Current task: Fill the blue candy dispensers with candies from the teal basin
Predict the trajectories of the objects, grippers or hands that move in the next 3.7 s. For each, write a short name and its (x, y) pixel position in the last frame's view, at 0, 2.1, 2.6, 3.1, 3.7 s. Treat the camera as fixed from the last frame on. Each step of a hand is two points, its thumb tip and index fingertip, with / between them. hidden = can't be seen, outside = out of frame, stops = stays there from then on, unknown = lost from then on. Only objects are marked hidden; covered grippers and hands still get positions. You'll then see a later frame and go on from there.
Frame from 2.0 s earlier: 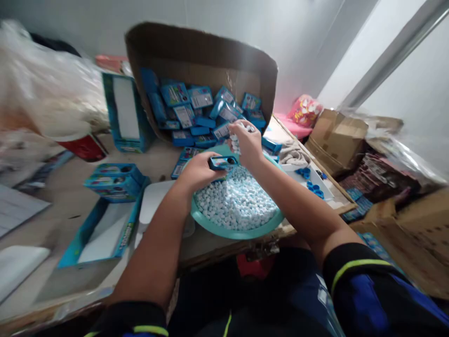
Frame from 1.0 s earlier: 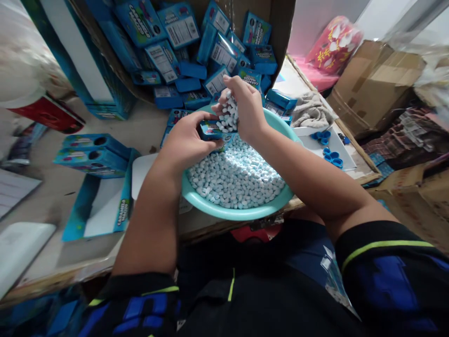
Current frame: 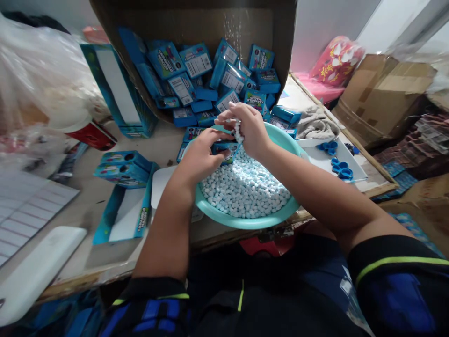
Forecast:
blue candy dispenser: (224, 149) (219, 139) (205, 146) (207, 150) (209, 152)
left hand: (229, 153)/(234, 140) (232, 144)/(214, 106) (213, 144)/(202, 130) (212, 145)/(203, 135) (215, 151)/(206, 135)
right hand: (224, 92)/(225, 116) (222, 119)/(218, 108) (217, 164)/(220, 156) (223, 188)/(221, 162) (231, 164)/(226, 166)

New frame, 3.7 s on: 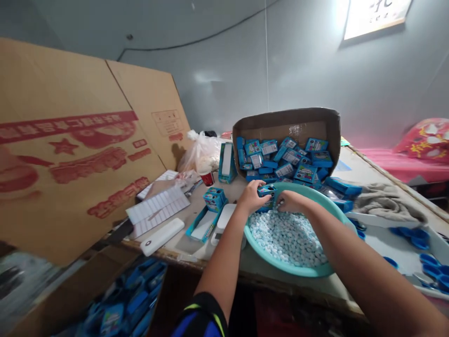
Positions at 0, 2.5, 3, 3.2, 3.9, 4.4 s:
blue candy dispenser: (266, 196) hidden hidden (273, 197) (274, 199) (279, 202)

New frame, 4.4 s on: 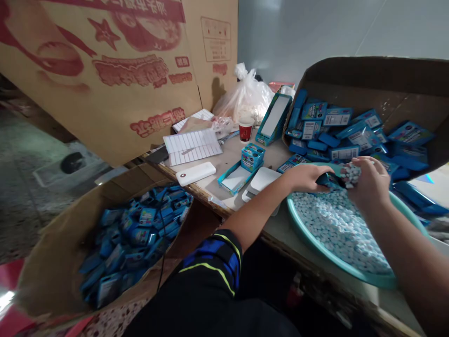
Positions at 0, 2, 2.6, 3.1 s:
blue candy dispenser: (332, 182) (322, 177) (320, 177) (326, 167)
left hand: (328, 190)/(335, 175) (327, 193)/(326, 175) (326, 191)/(329, 181) (339, 174)/(332, 164)

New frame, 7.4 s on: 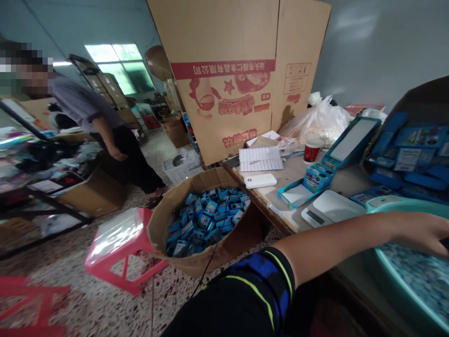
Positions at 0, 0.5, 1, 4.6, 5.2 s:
blue candy dispenser: (445, 244) (440, 232) outside (359, 184) (359, 184)

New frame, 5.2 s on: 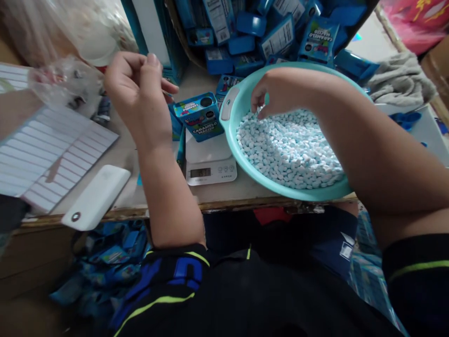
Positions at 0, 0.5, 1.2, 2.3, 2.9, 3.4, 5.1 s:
left hand: (147, 58)/(153, 72) (146, 57)/(155, 70) (153, 59)/(157, 71) (175, 73)/(175, 72) (112, 36)/(129, 56) (86, 22)/(120, 47) (138, 58)/(171, 79)
right hand: (260, 118)/(253, 114) (251, 92)/(242, 89) (238, 96)/(233, 90) (207, 92)/(191, 93) (217, 88)/(200, 95) (215, 98)/(194, 101) (251, 130)/(249, 125)

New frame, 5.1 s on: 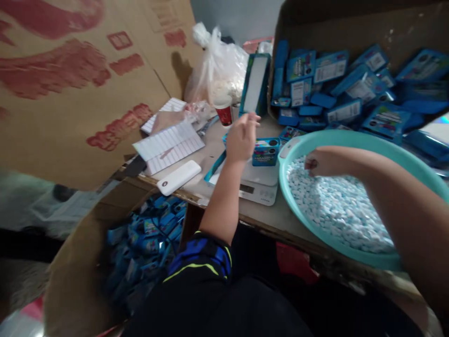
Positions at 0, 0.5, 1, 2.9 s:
blue candy dispenser: (265, 153) (265, 153) (265, 153) (228, 142)
left hand: (255, 112)/(261, 122) (233, 106)/(246, 114) (243, 106)/(250, 119) (245, 141)/(236, 145)
right hand: (303, 168)/(303, 164) (308, 153)/(308, 154) (274, 141)/(276, 140) (314, 170)/(306, 168)

